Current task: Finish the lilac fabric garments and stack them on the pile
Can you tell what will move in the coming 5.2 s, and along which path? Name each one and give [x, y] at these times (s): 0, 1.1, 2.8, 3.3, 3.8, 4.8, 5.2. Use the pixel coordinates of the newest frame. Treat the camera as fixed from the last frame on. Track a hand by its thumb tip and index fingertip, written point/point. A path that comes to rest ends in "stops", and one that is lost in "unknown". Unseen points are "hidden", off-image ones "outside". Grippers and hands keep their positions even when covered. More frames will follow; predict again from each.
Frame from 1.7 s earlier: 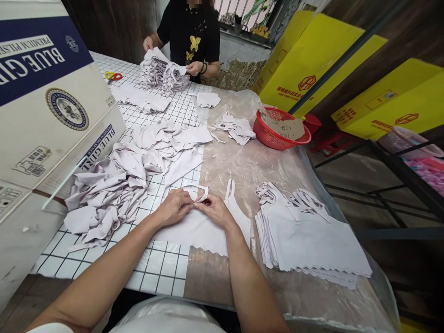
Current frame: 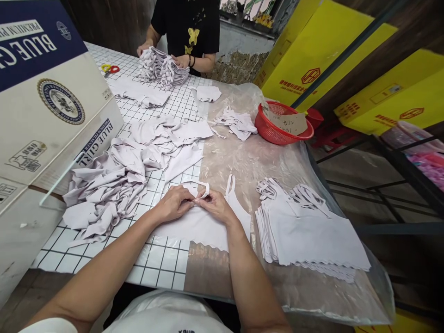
lilac scalloped camisole: [204, 226] [202, 226] [210, 231] [207, 227] [207, 227] [206, 247] [211, 246]
left hand: [193, 203]/[195, 204] [193, 205]/[188, 208] [193, 210]/[188, 208] [190, 196]/[188, 196] [160, 219]/[157, 214] [155, 229]/[152, 222] [161, 232]/[157, 239]
right hand: [194, 200]/[197, 200] [191, 202]/[191, 203] [191, 208]/[203, 208] [217, 192]/[217, 195] [239, 234]/[246, 223] [238, 240]/[239, 236] [239, 241]/[242, 242]

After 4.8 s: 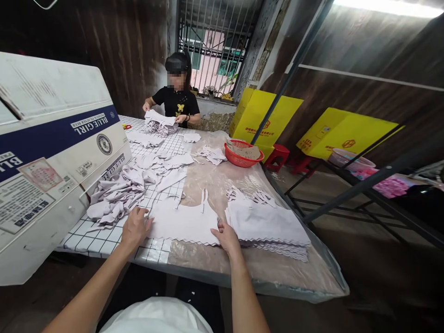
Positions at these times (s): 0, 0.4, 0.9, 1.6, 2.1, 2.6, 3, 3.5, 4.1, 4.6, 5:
lilac scalloped camisole: [184, 222] [187, 222] [193, 233] [270, 155] [270, 215] [271, 223] [276, 222] [268, 229] [255, 215] stops
lilac scalloped camisole: [171, 178] [171, 178] [171, 178] [171, 178] [171, 178] [171, 178] [171, 178] [171, 178] [171, 178] [169, 194] [177, 220]
left hand: [150, 217]/[148, 214] [154, 221]/[151, 225] [165, 213]/[155, 214] [248, 140]/[238, 136] [249, 216]/[240, 211] [249, 230]/[242, 224] [256, 215]/[256, 203] [267, 226]/[261, 208] [144, 191]/[144, 184] [148, 198]/[153, 198] [168, 201]/[166, 193]
right hand: [212, 230]/[213, 228] [212, 229]/[215, 231] [222, 228]/[225, 233] [294, 159]/[297, 160] [295, 218]/[300, 221] [300, 231]/[304, 232] [289, 211]/[291, 203] [270, 210]/[267, 204] [194, 216]/[191, 215] [172, 223]/[173, 226] [186, 212]/[186, 211]

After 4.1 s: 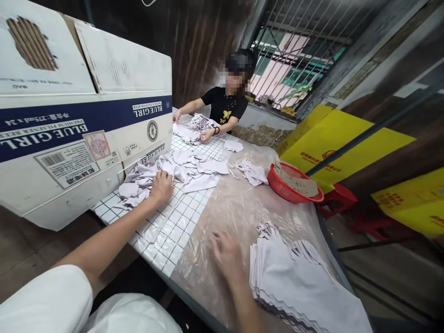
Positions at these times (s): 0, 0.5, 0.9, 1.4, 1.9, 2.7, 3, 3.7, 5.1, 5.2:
lilac scalloped camisole: [198, 183] [191, 197] [191, 229] [193, 225] [192, 227] [243, 164] [272, 123] [192, 234] [195, 243] [193, 244]
left hand: [170, 186]/[172, 180] [171, 195]/[175, 197] [188, 206]/[190, 197] [179, 173]/[184, 166] [195, 194]/[195, 193] [221, 119]/[219, 121] [249, 78]/[238, 83] [154, 235]/[165, 228] [168, 229]/[172, 219] [167, 227]/[170, 217]
right hand: [212, 238]/[208, 234] [185, 233]/[186, 238] [204, 229]/[205, 226] [216, 230]/[220, 240] [218, 243]/[221, 248] [291, 185]/[294, 186] [336, 149]/[346, 157] [217, 288]/[216, 273] [223, 280]/[229, 264] [225, 281]/[230, 266]

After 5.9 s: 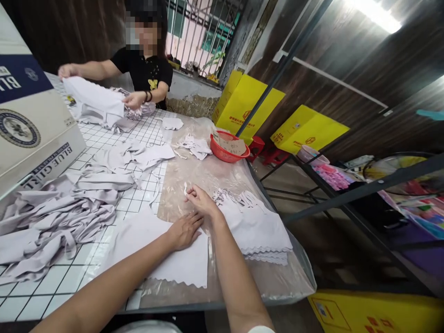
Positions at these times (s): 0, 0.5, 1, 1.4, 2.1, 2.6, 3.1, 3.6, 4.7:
lilac scalloped camisole: [163, 250] [157, 248] [156, 247] [153, 246] [154, 245] [156, 246] [165, 253] [163, 254] [172, 252]
left hand: [199, 232]/[204, 221] [200, 233]/[204, 222] [200, 235]/[203, 225] [197, 233]/[206, 222] [194, 238]/[209, 221] [192, 240]/[204, 221] [201, 221]/[207, 217] [195, 204]/[201, 208] [193, 214]/[187, 215]
right hand: [188, 197]/[185, 195] [203, 221]/[201, 222] [198, 221]/[197, 220] [197, 243]/[196, 247] [193, 226]/[199, 236] [183, 244]/[189, 244] [192, 234]/[196, 232] [192, 237]/[186, 238] [188, 208]/[188, 208]

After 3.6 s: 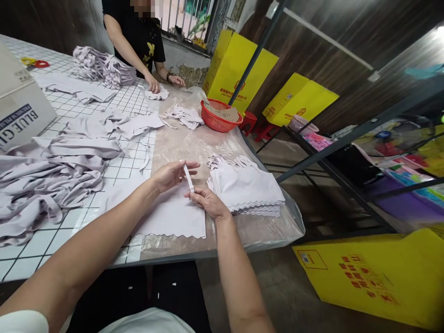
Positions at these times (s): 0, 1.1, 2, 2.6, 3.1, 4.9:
lilac scalloped camisole: [161, 211] [170, 209] [163, 214] [163, 218] [162, 219] [154, 211]
left hand: [189, 160]/[197, 165] [189, 172]/[182, 175] [176, 201]/[173, 192] [177, 201]/[178, 200] [178, 199]/[178, 202] [147, 184]/[155, 184]
right hand: [189, 193]/[184, 197] [183, 168]/[183, 170] [181, 179]/[185, 183] [181, 192]/[184, 197] [180, 196]/[182, 198] [137, 162]/[142, 166]

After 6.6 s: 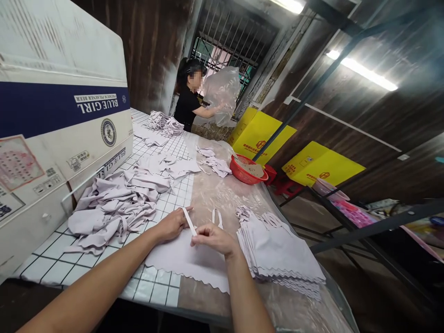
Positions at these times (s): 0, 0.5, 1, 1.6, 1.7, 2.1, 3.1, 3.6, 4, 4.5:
lilac scalloped camisole: [191, 256] [186, 251] [190, 252] [190, 254] [190, 254] [190, 255] [194, 249] [208, 309] [257, 275] [288, 196]
right hand: [190, 238]/[191, 246] [199, 210]/[194, 212] [184, 219]/[182, 218] [187, 228]/[188, 228] [187, 228]/[189, 229] [185, 230]/[188, 230] [230, 274]/[234, 278] [284, 309]/[279, 293] [331, 259]/[324, 253] [315, 203]/[317, 204]

